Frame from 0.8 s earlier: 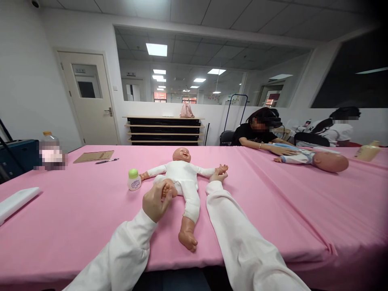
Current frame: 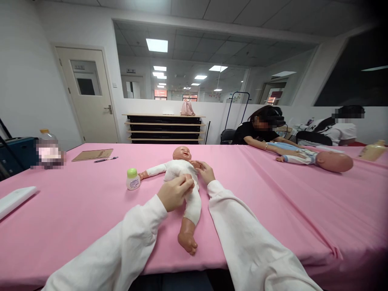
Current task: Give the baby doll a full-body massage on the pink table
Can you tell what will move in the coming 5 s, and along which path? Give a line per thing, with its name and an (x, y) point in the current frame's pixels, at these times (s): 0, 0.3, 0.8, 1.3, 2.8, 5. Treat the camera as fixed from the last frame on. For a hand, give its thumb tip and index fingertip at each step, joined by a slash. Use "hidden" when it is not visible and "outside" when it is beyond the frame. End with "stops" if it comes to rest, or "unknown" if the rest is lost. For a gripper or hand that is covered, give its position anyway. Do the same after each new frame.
left hand: (188, 187)/(193, 183) (148, 207)/(151, 197) (155, 243)/(154, 229) (159, 204)/(164, 199) (156, 235)/(159, 227) (153, 206)/(155, 201)
right hand: (197, 168)/(195, 161) (222, 170)/(223, 167) (223, 168)/(224, 165) (213, 162)/(217, 158) (227, 167)/(222, 163) (216, 161)/(219, 158)

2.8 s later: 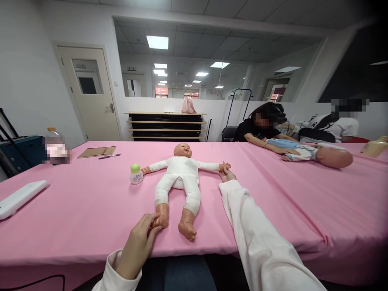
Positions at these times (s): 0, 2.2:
left hand: (158, 224)/(161, 217) (156, 196)/(157, 193)
right hand: (226, 162)/(222, 159) (216, 157)/(218, 154)

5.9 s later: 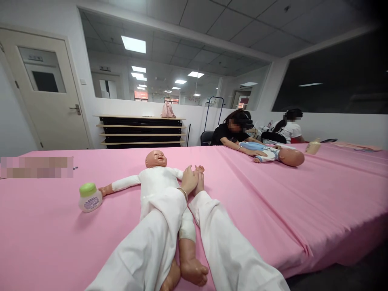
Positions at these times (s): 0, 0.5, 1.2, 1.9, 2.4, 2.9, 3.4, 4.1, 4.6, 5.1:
left hand: (196, 169)/(191, 163) (168, 154)/(165, 153) (165, 152)/(162, 151) (166, 152)/(163, 151) (177, 158)/(174, 159) (121, 177)/(121, 169) (115, 177)/(109, 180) (122, 176)/(120, 168) (118, 172)/(122, 173) (122, 172)/(124, 171)

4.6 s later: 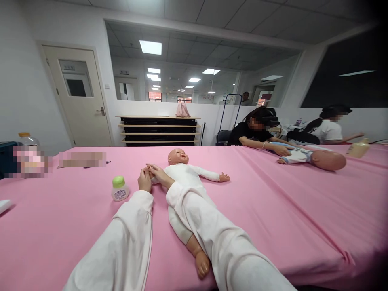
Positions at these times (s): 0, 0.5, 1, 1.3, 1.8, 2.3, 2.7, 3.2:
left hand: (146, 167)/(149, 168) (150, 168)/(151, 168) (151, 169)/(152, 167) (148, 169)/(150, 167) (147, 169)/(151, 168) (147, 168)/(151, 169) (150, 169)/(151, 167) (141, 173)/(139, 167)

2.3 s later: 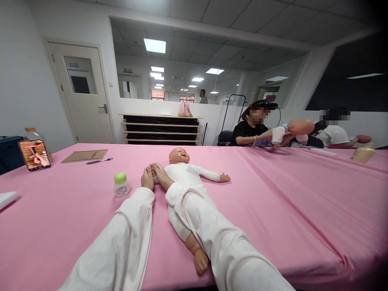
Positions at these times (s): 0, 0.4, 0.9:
left hand: (149, 166)/(153, 168) (151, 167)/(153, 165) (143, 171)/(141, 165)

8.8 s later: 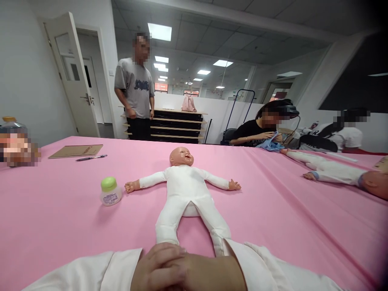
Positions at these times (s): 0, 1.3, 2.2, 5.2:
left hand: outside/(184, 272) outside/(263, 283) outside/(253, 274) (263, 278)/(256, 271)

